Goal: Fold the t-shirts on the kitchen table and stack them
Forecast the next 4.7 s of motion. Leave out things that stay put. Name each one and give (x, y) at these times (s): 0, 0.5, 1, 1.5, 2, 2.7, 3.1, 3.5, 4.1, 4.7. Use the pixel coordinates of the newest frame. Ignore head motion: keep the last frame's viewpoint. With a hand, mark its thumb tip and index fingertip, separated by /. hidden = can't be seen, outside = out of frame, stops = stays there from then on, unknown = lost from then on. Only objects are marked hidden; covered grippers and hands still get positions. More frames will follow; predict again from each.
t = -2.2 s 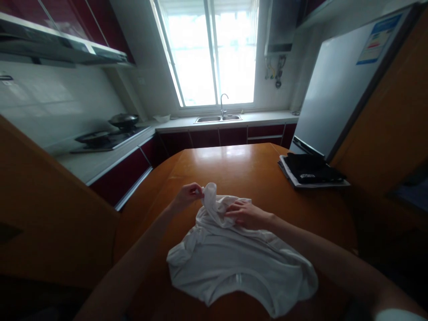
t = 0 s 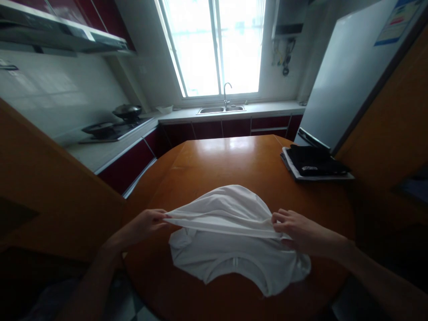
white t-shirt: (234, 232) (229, 236) (233, 239) (236, 226) (230, 203) (231, 201) (226, 202) (227, 203) (233, 220) (231, 221)
left hand: (171, 222)/(173, 221) (173, 212)/(179, 204) (180, 201)/(168, 183) (179, 177)/(180, 169) unknown
right hand: (280, 242)/(280, 243) (254, 235)/(257, 240) (268, 202)/(267, 207) (283, 158)/(282, 156) (246, 133)/(244, 129) (278, 202)/(277, 203) (303, 202)/(302, 201) (274, 241)/(273, 245) (293, 220)/(296, 218) (316, 209)/(316, 203)

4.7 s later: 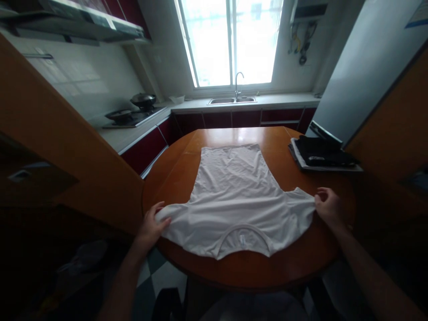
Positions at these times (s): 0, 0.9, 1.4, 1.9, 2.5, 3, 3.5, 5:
white t-shirt: (235, 198) (239, 208) (240, 207) (238, 205) (239, 204) (239, 203) stops
left hand: (169, 215)/(163, 202) (200, 186)/(200, 178) (199, 154)/(199, 156) (201, 149)/(200, 149) stops
right hand: (317, 194)/(317, 190) (278, 181)/(276, 180) (260, 147)/(264, 149) (255, 142)/(257, 143) (258, 147)/(257, 147) (260, 148)/(260, 147) (258, 144)/(259, 144) (259, 143)/(258, 142)

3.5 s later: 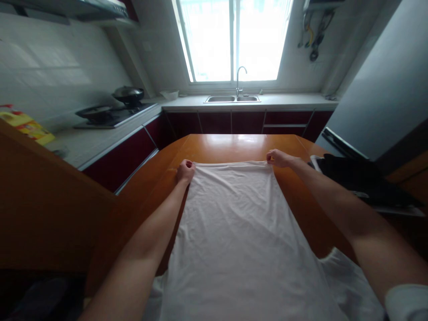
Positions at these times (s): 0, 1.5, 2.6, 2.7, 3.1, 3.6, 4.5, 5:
white t-shirt: (242, 245) (243, 243) (239, 232) (239, 230) (239, 227) (238, 223) (237, 227) (237, 241)
left hand: (193, 164)/(192, 164) (193, 165)/(192, 164) (197, 155)/(197, 155) (198, 154)/(197, 154) (214, 160)/(213, 155) (221, 163)/(218, 153) (210, 297)/(218, 263) outside/(216, 318)
right hand: (267, 161)/(268, 161) (268, 160)/(268, 159) (267, 153)/(269, 149) (268, 153)/(269, 149) (258, 155)/(259, 151) (253, 159)/(255, 152) (271, 305)/(261, 267) outside

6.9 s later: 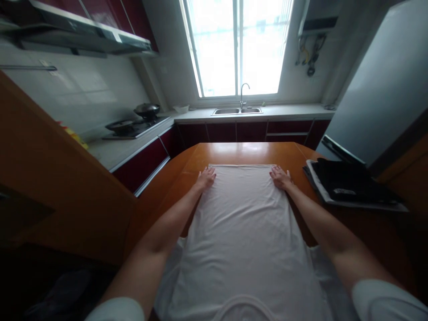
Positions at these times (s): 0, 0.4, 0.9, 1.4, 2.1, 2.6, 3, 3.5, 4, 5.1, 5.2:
white t-shirt: (243, 234) (243, 234) (244, 233) (246, 237) (245, 234) (253, 236) (252, 233) (254, 233) (255, 230) (255, 234) (256, 235)
left hand: (216, 173)/(216, 168) (215, 171)/(213, 166) (210, 173)/(208, 163) (153, 251)/(149, 242) (155, 266)/(151, 256) (204, 275)/(211, 255) (183, 253)/(193, 248) (181, 248)/(189, 248) (178, 248)/(185, 251) (192, 256)/(201, 238) (192, 255)/(201, 238)
right hand: (272, 171)/(271, 167) (270, 171)/(271, 166) (272, 168)/(274, 162) (266, 177)/(264, 173) (270, 231)/(264, 227) (251, 251)/(244, 244) (246, 259)/(238, 257) (223, 285)/(218, 291) (220, 277)/(220, 285) (208, 232)/(204, 229) (209, 230)/(204, 227)

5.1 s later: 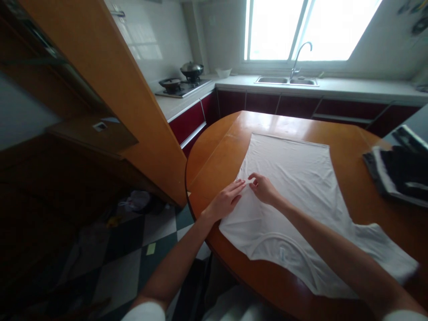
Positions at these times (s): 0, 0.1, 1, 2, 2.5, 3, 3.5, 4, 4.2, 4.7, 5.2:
white t-shirt: (289, 200) (290, 201) (289, 198) (292, 198) (295, 199) (283, 192) (300, 195) (287, 192) stops
left hand: (240, 195)/(249, 185) (240, 194)/(249, 184) (247, 205)/(251, 187) (253, 202)/(255, 187) (256, 205)/(257, 186) (275, 197)/(282, 179) (340, 211)/(333, 206) (322, 222)/(332, 222) (311, 217)/(327, 220) (313, 218)/(323, 216) (308, 217)/(323, 217)
right hand: (252, 184)/(247, 181) (252, 183)/(248, 180) (252, 198)/(245, 181) (260, 253)/(259, 219) (389, 268)/(377, 251) (400, 256)/(400, 257) (354, 238)/(352, 216) (353, 222)/(337, 210) (339, 224)/(331, 209) (369, 244)/(350, 222) (332, 275)/(340, 247)

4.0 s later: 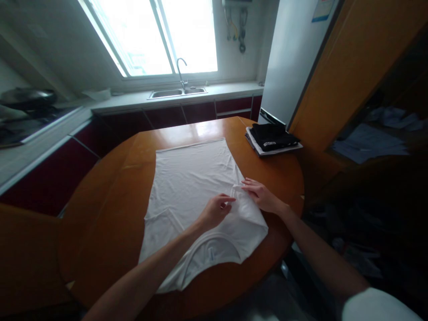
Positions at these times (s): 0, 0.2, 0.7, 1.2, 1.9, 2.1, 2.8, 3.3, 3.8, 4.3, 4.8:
left hand: (231, 206)/(238, 201) (226, 207)/(236, 201) (227, 207)/(233, 200) (225, 208)/(234, 200) (229, 208)/(223, 208) (227, 208)/(222, 209) (228, 212)/(225, 216) (227, 210)/(222, 218) (229, 194)/(229, 192) (230, 186)/(229, 183) (171, 214)/(176, 201)
right hand: (248, 191)/(239, 189) (244, 198)/(237, 189) (258, 202)/(246, 193) (251, 242)/(248, 216) (270, 198)/(260, 192) (263, 191)/(254, 187) (261, 193)/(255, 192) (265, 228)/(265, 231) (270, 228)/(266, 232) (270, 229)/(267, 231) (233, 203)/(232, 188)

